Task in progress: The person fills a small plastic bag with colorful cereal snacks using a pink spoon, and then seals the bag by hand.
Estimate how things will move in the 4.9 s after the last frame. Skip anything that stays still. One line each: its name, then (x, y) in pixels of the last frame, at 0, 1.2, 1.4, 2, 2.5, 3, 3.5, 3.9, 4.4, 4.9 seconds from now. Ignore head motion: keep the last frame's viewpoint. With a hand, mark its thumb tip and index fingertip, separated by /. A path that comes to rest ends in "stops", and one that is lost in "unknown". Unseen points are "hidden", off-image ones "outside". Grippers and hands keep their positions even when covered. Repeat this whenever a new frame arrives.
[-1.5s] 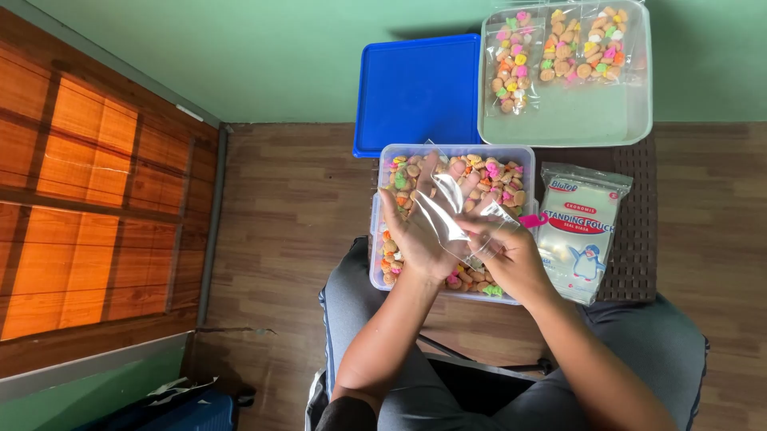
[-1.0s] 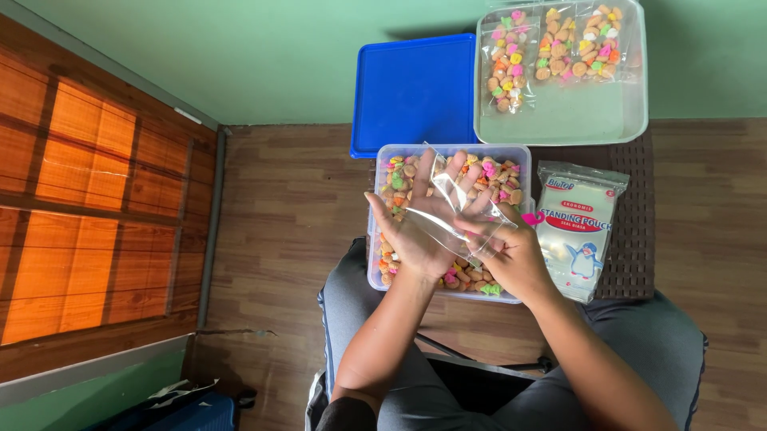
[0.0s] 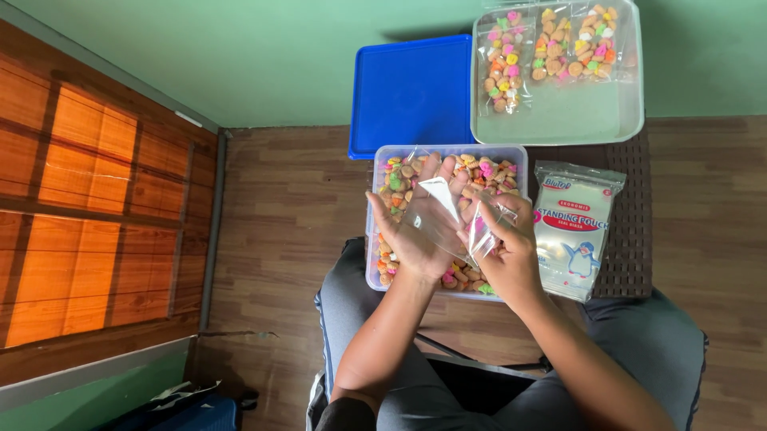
small clear plastic bag: (448, 210) (457, 215) (456, 216) (454, 215) (453, 217) (467, 227) (491, 236) (468, 225) (429, 206) (418, 196)
pink plastic spoon: (532, 217) (532, 217) (532, 217) (532, 217) (532, 217) (532, 217) (532, 217) (532, 217) (509, 221) (507, 223)
left hand: (366, 194)/(433, 155) (372, 190)/(435, 157) (377, 191)/(432, 164) (373, 189)/(431, 164) (371, 187)/(422, 164) (492, 274)/(430, 148) (475, 273)/(504, 200) (484, 253)/(482, 194) (462, 246)/(435, 166) (445, 226)/(420, 163)
right hand: (463, 236)/(477, 200) (468, 233)/(464, 186) (460, 238)/(465, 189) (457, 250)/(452, 223) (467, 239)/(464, 215) (479, 242)/(482, 209) (490, 247)/(487, 237) (499, 228)/(496, 220) (522, 202)/(532, 188) (529, 211)/(524, 200)

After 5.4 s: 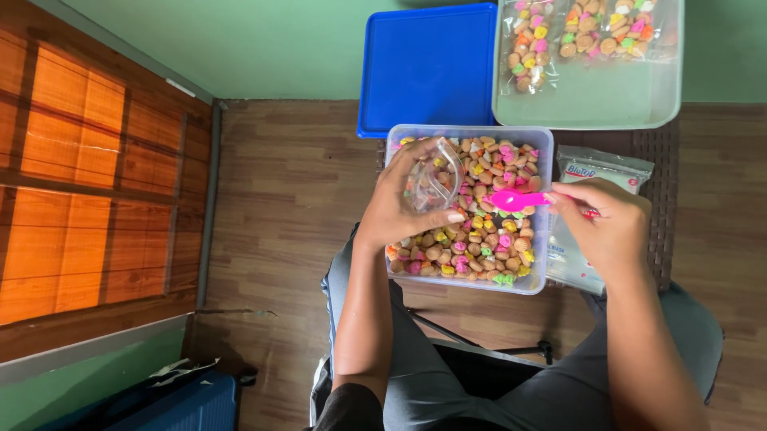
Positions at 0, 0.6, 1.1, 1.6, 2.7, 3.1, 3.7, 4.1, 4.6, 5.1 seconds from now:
small clear plastic bag: (433, 180) (440, 183) (448, 187) (464, 194) (474, 207) (468, 203) (481, 208) (494, 217) (491, 214) (457, 192)
pink plastic spoon: (533, 200) (530, 198) (525, 196) (560, 193) (536, 223) (546, 217) (514, 219) (526, 222) (534, 217) (557, 189)
left hand: (459, 221)/(437, 141) (466, 229)/(452, 145) (467, 233)/(457, 153) (475, 238)/(475, 162) (478, 249)/(491, 174) (481, 250)/(484, 169) (493, 245)/(494, 173) (514, 260)/(515, 181) (503, 252)/(511, 181) (478, 231)/(471, 158)
right hand: (557, 199)/(559, 185) (543, 200)/(544, 190) (549, 194)/(551, 187) (608, 190)/(615, 187) (532, 229)/(550, 216) (565, 230)/(591, 224) (523, 233)/(538, 221) (520, 221)/(525, 227) (529, 229)/(542, 221) (577, 193)/(588, 178)

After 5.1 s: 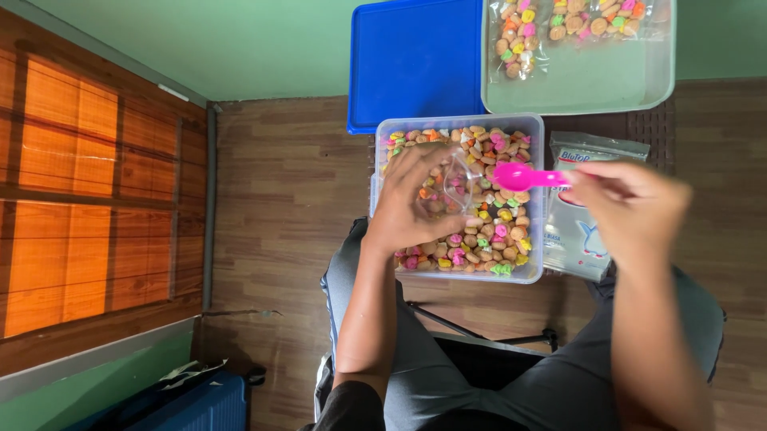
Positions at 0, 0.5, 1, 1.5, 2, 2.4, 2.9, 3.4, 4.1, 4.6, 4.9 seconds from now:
small clear plastic bag: (447, 186) (435, 180) (442, 184) (446, 186) (437, 183) (435, 182) (432, 182) (428, 181) (418, 184) (417, 185) (376, 202)
pink plastic spoon: (539, 178) (514, 187) (517, 188) (510, 188) (501, 196) (500, 192) (496, 192) (491, 190) (472, 194) (458, 197) (458, 192)
left hand: (471, 224)/(459, 150) (467, 222)/(440, 138) (473, 228)/(450, 142) (473, 234)/(455, 145) (467, 229)/(445, 142) (464, 229)/(439, 141) (463, 228)/(437, 137) (461, 227)/(435, 135) (453, 231)/(427, 137) (449, 231)/(424, 139) (330, 232)/(386, 132)
right hand: (570, 181)/(580, 165) (531, 178)/(526, 177) (536, 181)/(528, 186) (526, 177)/(519, 185) (514, 185)/(514, 183) (509, 183)/(509, 185) (512, 187)/(514, 176) (506, 185)/(509, 176) (490, 194)/(491, 186) (474, 199)/(475, 191) (474, 193)/(475, 185)

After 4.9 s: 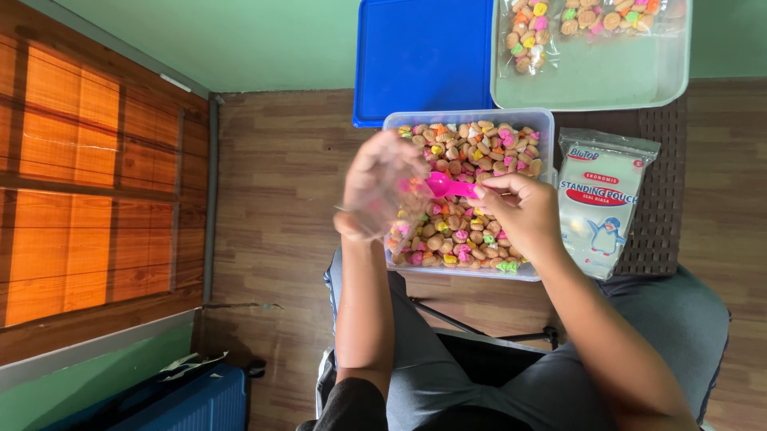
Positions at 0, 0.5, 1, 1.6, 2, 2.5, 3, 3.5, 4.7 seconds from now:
small clear plastic bag: (383, 198) (352, 189) (367, 189) (364, 188) (351, 183) (348, 182) (343, 181) (395, 182) (488, 207)
pink plastic spoon: (464, 189) (460, 183) (444, 188) (445, 179) (435, 192) (432, 197) (438, 190) (540, 158) (543, 191)
left hand: (336, 228)/(394, 127) (287, 192)/(342, 119) (324, 211)/(365, 114) (326, 207)/(365, 115) (305, 194)/(350, 107) (298, 192)/(346, 108) (293, 192)/(339, 108) (410, 193)/(402, 125) (493, 250)/(508, 165)
right hand: (481, 190)/(482, 182) (481, 187)/(482, 178) (469, 198)/(456, 189) (468, 170)/(464, 165) (458, 194)/(449, 187) (448, 205)/(442, 196) (465, 194)/(461, 188) (590, 168)/(593, 153) (588, 168)/(580, 174)

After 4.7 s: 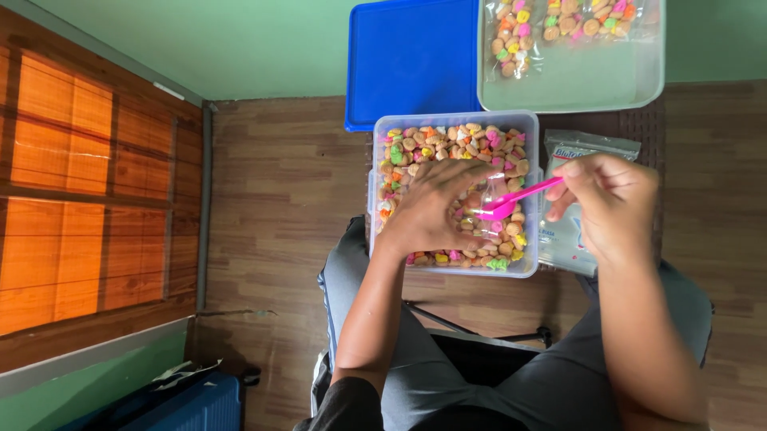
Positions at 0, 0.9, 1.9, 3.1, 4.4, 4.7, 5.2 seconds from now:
small clear plastic bag: (476, 208) (473, 195) (391, 191) stops
pink plastic spoon: (527, 192) (558, 176) (562, 171) (489, 197) (449, 215) (448, 216) (440, 221)
left hand: (481, 250)/(494, 167) (477, 238)/(488, 156) (336, 165)/(410, 119) (349, 183)/(394, 117) (349, 184)/(407, 115) (347, 184)/(405, 116) (343, 185)/(401, 114)
right hand: (569, 169)/(562, 175) (629, 163)/(618, 166) (635, 159)/(616, 164) (519, 194)/(512, 180) (481, 212)/(453, 216) (483, 214)/(456, 214) (467, 229)/(439, 223)

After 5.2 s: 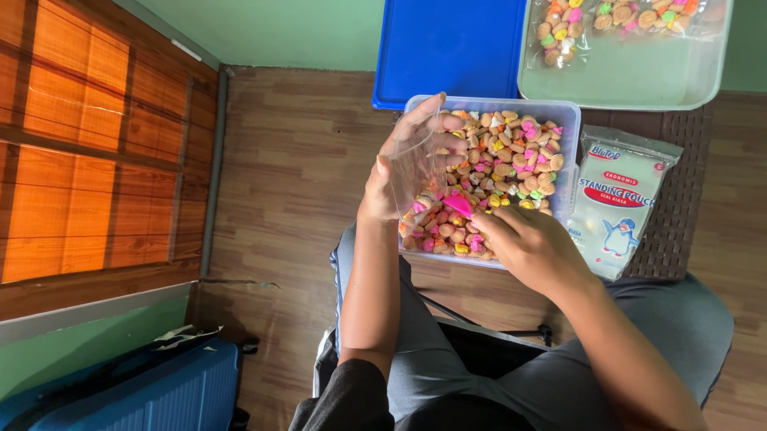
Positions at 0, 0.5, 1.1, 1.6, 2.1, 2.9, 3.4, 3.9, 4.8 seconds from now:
small clear plastic bag: (418, 174) (415, 173) (417, 173) (455, 173) (510, 194) (518, 224) (511, 218) (454, 182) (426, 168)
pink plastic spoon: (467, 210) (477, 209) (497, 202) (574, 181) (592, 197) (581, 206) (573, 202) (625, 171) (544, 173)
left hand: (376, 163)/(440, 95) (377, 162)/(438, 95) (379, 161)/(438, 94) (462, 191)/(482, 126) (517, 245)/(530, 149) (504, 268)/(552, 188) (511, 267)/(544, 176) (435, 186)/(488, 126) (392, 130)/(444, 99)
right hand: (494, 221)/(466, 212) (508, 210)/(497, 205) (534, 197)/(525, 188) (632, 183)/(631, 174) (661, 201)/(661, 195) (646, 170)/(624, 190) (637, 188)/(619, 195) (714, 209)/(697, 206) (586, 180)/(577, 169)

